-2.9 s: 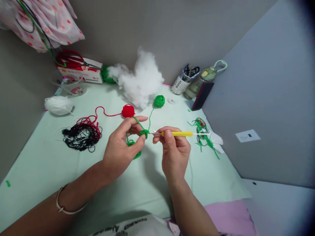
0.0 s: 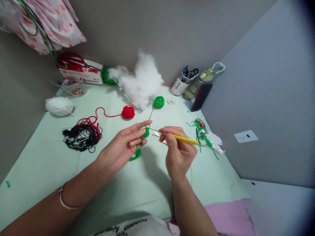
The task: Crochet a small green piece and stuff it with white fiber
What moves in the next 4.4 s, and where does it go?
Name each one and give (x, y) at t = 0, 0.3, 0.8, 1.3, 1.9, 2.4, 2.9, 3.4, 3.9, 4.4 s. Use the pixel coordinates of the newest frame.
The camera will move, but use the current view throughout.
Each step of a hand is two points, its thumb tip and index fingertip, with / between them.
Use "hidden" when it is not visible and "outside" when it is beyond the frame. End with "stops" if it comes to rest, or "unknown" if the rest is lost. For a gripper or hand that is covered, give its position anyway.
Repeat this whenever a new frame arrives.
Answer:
yellow-handled crochet hook: (182, 138) (180, 135) (182, 138) (183, 134) (180, 129) (172, 145) (177, 133) (175, 135) (168, 133) (168, 132)
small green crochet piece: (146, 133) (151, 135) (148, 134) (149, 135) (149, 137) (150, 138) (146, 134) (153, 138) stops
left hand: (150, 130)/(153, 123) (152, 133)/(156, 125) (150, 133)/(150, 123) (151, 132)/(154, 122) (153, 135)/(156, 123) (152, 132)/(153, 122) (150, 130)/(149, 117) (154, 134)/(156, 123) (157, 134)/(155, 126) (157, 130)/(153, 132)
right hand: (163, 135)/(156, 132) (163, 131)/(157, 131) (165, 135)/(157, 133) (169, 132)/(161, 131) (173, 127)/(165, 131) (159, 137)/(152, 133) (164, 132)/(156, 131) (162, 131)/(156, 131) (154, 129)/(148, 130) (154, 130)/(147, 131)

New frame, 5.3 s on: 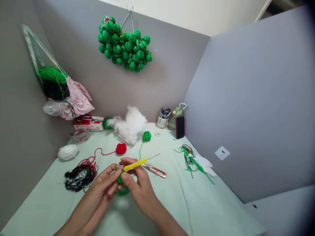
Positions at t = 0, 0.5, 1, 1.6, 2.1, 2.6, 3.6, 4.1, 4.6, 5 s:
yellow-handled crochet hook: (135, 165) (122, 160) (109, 155) (155, 155) (155, 156) (157, 151) (151, 171) (140, 180) (153, 159) (156, 156)
small green crochet piece: (121, 178) (108, 177) (94, 176) (140, 159) (139, 160) (136, 161) (135, 158) (136, 160) (136, 161) (133, 157)
loose coil of green yarn: (123, 189) (134, 184) (145, 178) stops
right hand: (120, 174)/(120, 161) (136, 180)/(134, 176) (161, 160)/(160, 155) (150, 154)/(145, 153) (145, 155)/(142, 153) (151, 151)/(145, 155) (141, 165)/(133, 162) (139, 167)/(132, 160) (142, 159)/(136, 156) (147, 155)/(142, 155)

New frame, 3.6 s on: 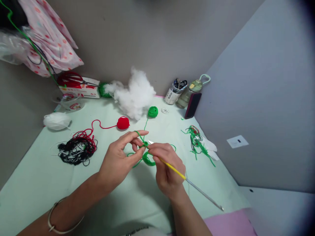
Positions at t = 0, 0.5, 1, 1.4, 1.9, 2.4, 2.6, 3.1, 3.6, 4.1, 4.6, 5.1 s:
yellow-handled crochet hook: (173, 169) (155, 176) (174, 152) (180, 147) (175, 142) (177, 158) (159, 175) (180, 150) (166, 163) (176, 149) (175, 161) (174, 169)
left hand: (145, 147)/(147, 135) (149, 143)/(149, 132) (152, 147)/(152, 132) (148, 144)/(150, 133) (148, 146)/(152, 136) (148, 148)/(150, 136) (150, 146)/(153, 135) (148, 146)/(150, 134) (150, 146)/(149, 132) (150, 146)/(153, 137) (146, 147)/(148, 136) (148, 149)/(148, 135)
right hand: (155, 156)/(146, 153) (150, 155)/(143, 150) (156, 147)/(149, 144) (164, 143)/(158, 143) (166, 140)/(158, 142) (159, 154)/(150, 149) (154, 155)/(145, 150) (166, 146)/(159, 146) (153, 151)/(145, 146) (160, 144)/(153, 144) (158, 155)/(151, 151) (156, 158)/(149, 154)

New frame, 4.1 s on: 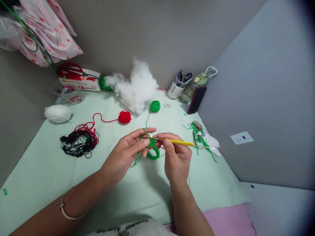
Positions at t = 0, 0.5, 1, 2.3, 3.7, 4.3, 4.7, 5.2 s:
yellow-handled crochet hook: (180, 142) (180, 155) (178, 163) (181, 138) (187, 147) (183, 147) (188, 149) (172, 157)
right hand: (163, 137)/(156, 137) (162, 149)/(155, 144) (160, 151)/(152, 147) (169, 137)/(162, 138) (167, 141)/(160, 139) (166, 145)/(157, 142) (169, 143)/(162, 140) (158, 147)/(151, 142)

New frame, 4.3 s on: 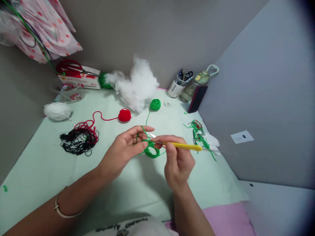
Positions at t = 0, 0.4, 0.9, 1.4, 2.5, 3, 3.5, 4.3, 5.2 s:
yellow-handled crochet hook: (184, 146) (189, 147) (173, 156) (187, 142) (185, 156) (185, 145) (179, 146) (185, 142) (170, 163)
left hand: (151, 141)/(154, 130) (150, 136)/(154, 127) (151, 138)/(156, 130) (151, 139)/(150, 137) (153, 138)/(149, 138) (154, 140)/(152, 127) (155, 144)/(153, 122) (151, 141)/(150, 123) (152, 138)/(157, 131)
right hand: (167, 143)/(158, 140) (169, 141)/(163, 139) (158, 145)/(152, 140) (173, 138)/(166, 138) (165, 146)/(159, 143) (170, 141)/(162, 140) (162, 141)/(155, 141) (170, 140)/(162, 138) (157, 147)/(151, 141)

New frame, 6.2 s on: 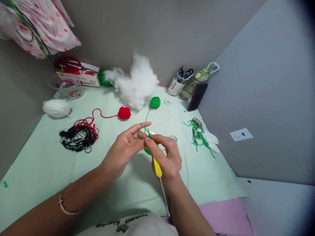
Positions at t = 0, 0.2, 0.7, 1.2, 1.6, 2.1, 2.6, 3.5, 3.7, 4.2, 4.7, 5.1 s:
yellow-handled crochet hook: (157, 167) (188, 142) (186, 138) (159, 164) (179, 145) (181, 138) (184, 135) (167, 157) (189, 141) (183, 134) (175, 156) (178, 153)
left hand: (153, 138)/(152, 123) (151, 134)/(154, 124) (151, 136)/(153, 124) (153, 136)/(155, 126) (154, 138)/(156, 125) (154, 139)/(160, 130) (150, 138)/(155, 127) (153, 137)/(153, 123) (149, 132)/(155, 126) (151, 139)/(154, 128) (151, 137)/(150, 121) (150, 138)/(151, 124)
right hand: (152, 146)/(143, 142) (170, 137)/(162, 135) (172, 136)/(164, 136) (152, 146)/(145, 140) (164, 139)/(159, 136) (165, 134)/(159, 134) (173, 133)/(165, 134) (156, 142)/(149, 137) (170, 137)/(163, 134) (172, 133)/(164, 135) (156, 146)/(149, 141) (160, 145)/(153, 141)

